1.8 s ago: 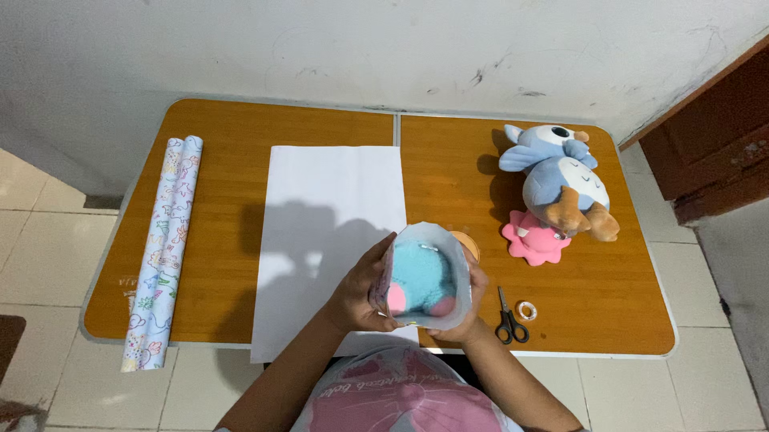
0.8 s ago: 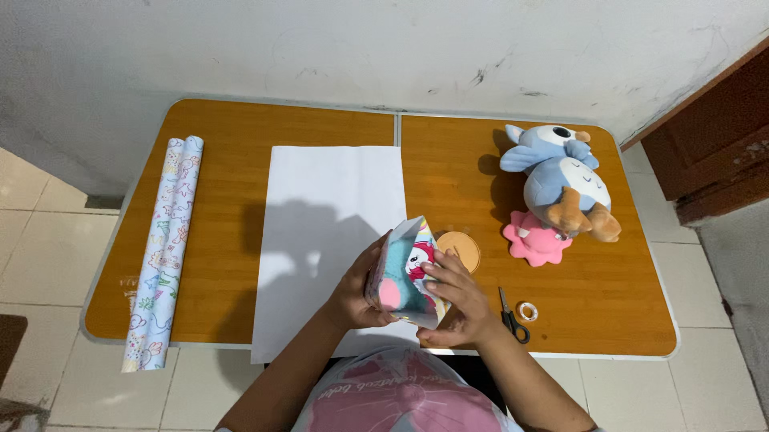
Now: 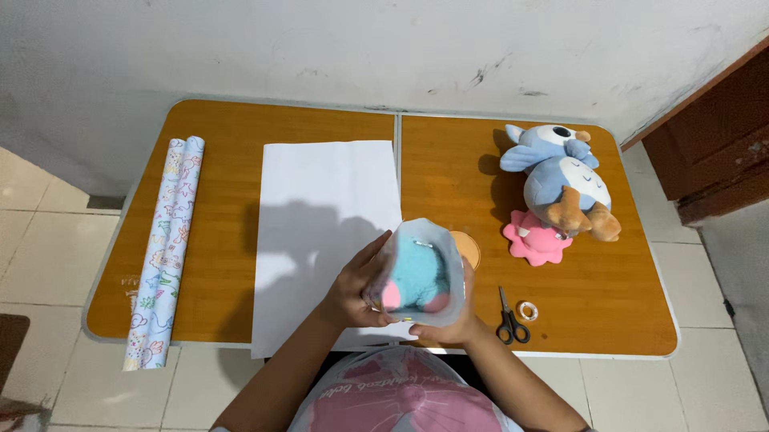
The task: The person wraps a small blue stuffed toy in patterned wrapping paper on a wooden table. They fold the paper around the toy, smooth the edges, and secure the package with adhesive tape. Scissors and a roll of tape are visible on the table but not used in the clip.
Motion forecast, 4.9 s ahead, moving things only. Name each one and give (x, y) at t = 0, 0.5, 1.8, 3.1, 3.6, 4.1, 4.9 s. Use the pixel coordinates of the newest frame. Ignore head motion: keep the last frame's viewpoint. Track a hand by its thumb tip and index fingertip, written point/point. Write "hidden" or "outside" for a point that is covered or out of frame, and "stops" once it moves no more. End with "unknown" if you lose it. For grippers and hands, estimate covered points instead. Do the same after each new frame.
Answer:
blue plush toy in patterned wrapping paper: (418, 275) (417, 282) (395, 224) (395, 236) (395, 235) (402, 241) (397, 236)
left hand: (397, 322)/(394, 246) (395, 323)/(397, 244) (407, 276)/(361, 211) (403, 282)/(369, 227) (387, 259)/(343, 216) (390, 264)/(369, 262) (381, 250)/(364, 253)
right hand: (411, 333)/(456, 250) (403, 321)/(412, 253) (410, 304)/(423, 301) (376, 315)/(398, 259) (391, 310)/(404, 263) (387, 307)/(408, 274) (385, 296)/(395, 260)

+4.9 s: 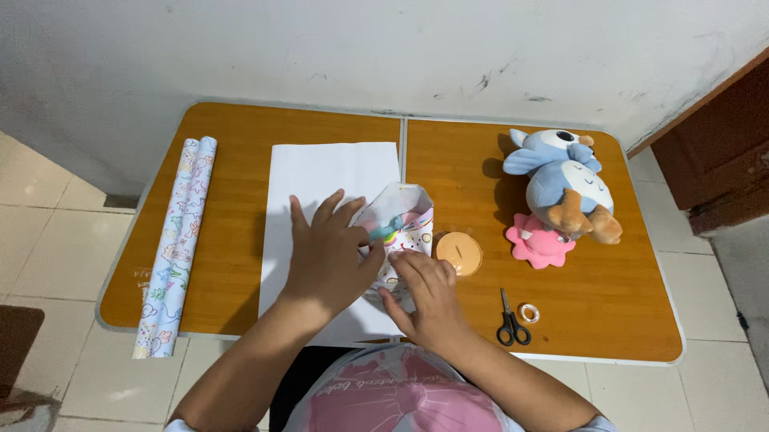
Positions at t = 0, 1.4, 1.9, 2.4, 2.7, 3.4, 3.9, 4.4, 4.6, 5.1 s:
blue plush toy in patterned wrapping paper: (398, 235) (396, 240) (398, 241) (399, 251) (402, 247) (401, 261) (405, 260) stops
left hand: (382, 248)/(366, 251) (388, 252)/(363, 218) (401, 264)/(360, 224) (398, 300)/(371, 229) (405, 302)/(378, 231) (399, 313)/(392, 255) (402, 313)/(403, 267) (405, 307)/(407, 269) (405, 309)/(406, 273) (406, 313)/(409, 277)
right hand: (385, 294)/(396, 259) (412, 245)/(444, 212) (411, 252)/(441, 216) (418, 252)/(440, 220) (416, 261)/(434, 267) (393, 311)/(412, 265) (398, 309)/(413, 265) (398, 311)/(412, 282) (401, 311)/(410, 283) (398, 313)/(419, 278)

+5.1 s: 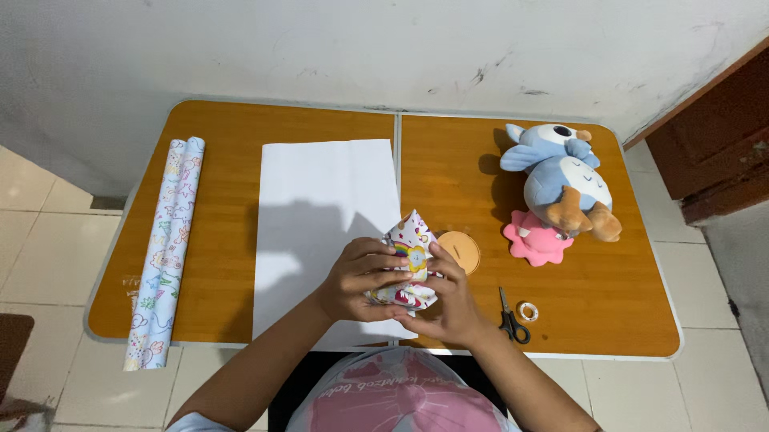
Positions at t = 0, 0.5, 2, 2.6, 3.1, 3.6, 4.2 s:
left hand: (406, 314)/(408, 278) (412, 315)/(412, 285) (409, 304)/(404, 277) (406, 300)/(400, 281) (405, 298)/(400, 280) (429, 236)/(437, 221) (428, 222)/(427, 215)
right hand: (397, 314)/(418, 279) (439, 267)/(444, 227) (455, 246)/(472, 222) (410, 301)/(418, 288) (405, 296)/(422, 271) stops

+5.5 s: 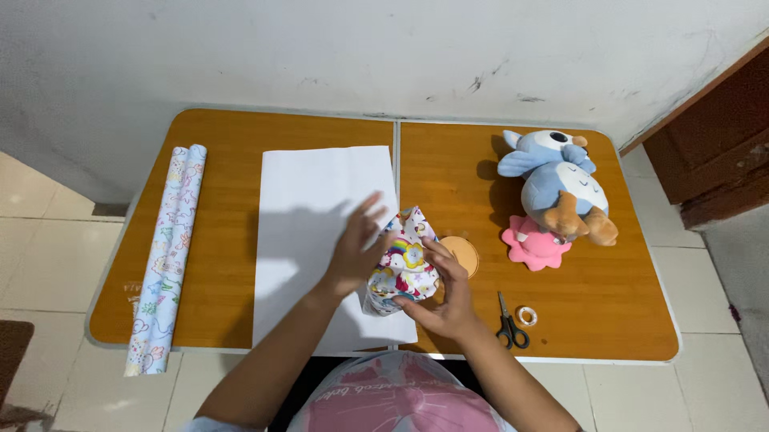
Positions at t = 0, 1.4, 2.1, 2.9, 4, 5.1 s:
left hand: (394, 233)/(383, 201) (394, 305)/(394, 278) (401, 310)/(401, 277) (396, 312)/(413, 281) (402, 298)/(404, 283) (411, 305)/(401, 301)
right hand: (399, 301)/(431, 256) (398, 293)/(411, 272) (405, 302)/(411, 291) (406, 326)/(414, 316) (417, 299)/(420, 277) (407, 307)/(410, 276)

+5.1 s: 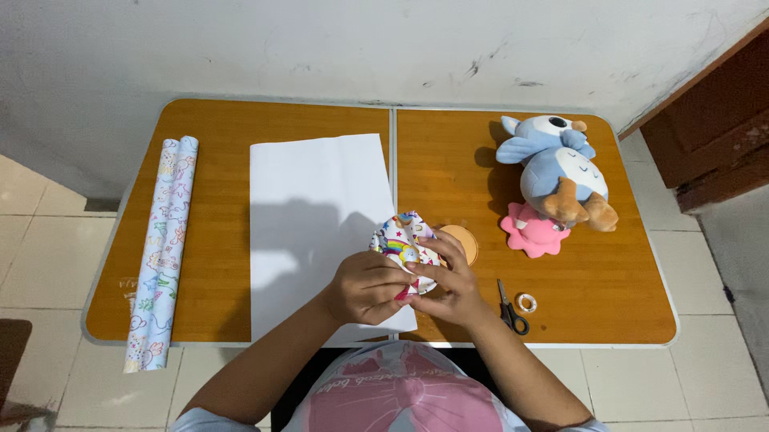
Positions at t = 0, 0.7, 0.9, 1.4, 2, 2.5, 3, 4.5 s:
left hand: (412, 297)/(401, 294) (389, 309)/(401, 290) (394, 310)/(398, 287) (385, 326)/(394, 318) (394, 236)/(404, 224) (406, 223)/(419, 224) (402, 239)/(410, 215) (400, 307)/(402, 269)

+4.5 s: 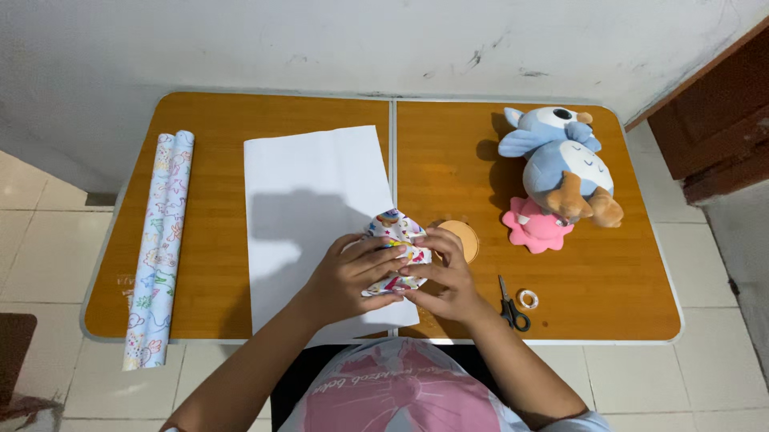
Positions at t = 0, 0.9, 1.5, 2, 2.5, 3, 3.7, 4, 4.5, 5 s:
blue plush toy in patterned wrapping paper: (395, 252) (414, 263) stops
small piece of clear tape: hidden hidden (480, 243) (478, 237) (435, 260) (428, 261) (426, 260) (427, 259) (427, 264) (430, 268)
left hand: (398, 302)/(400, 264) (413, 304)/(425, 270) stops
right hand: (401, 292)/(405, 273) (494, 241)/(479, 242) (486, 236)/(481, 237) (487, 239)/(482, 239) (446, 262)/(434, 268) (439, 267)/(437, 266) (433, 266)/(439, 265) (433, 266)/(434, 260) (437, 278)/(434, 266) (449, 284)/(435, 272)

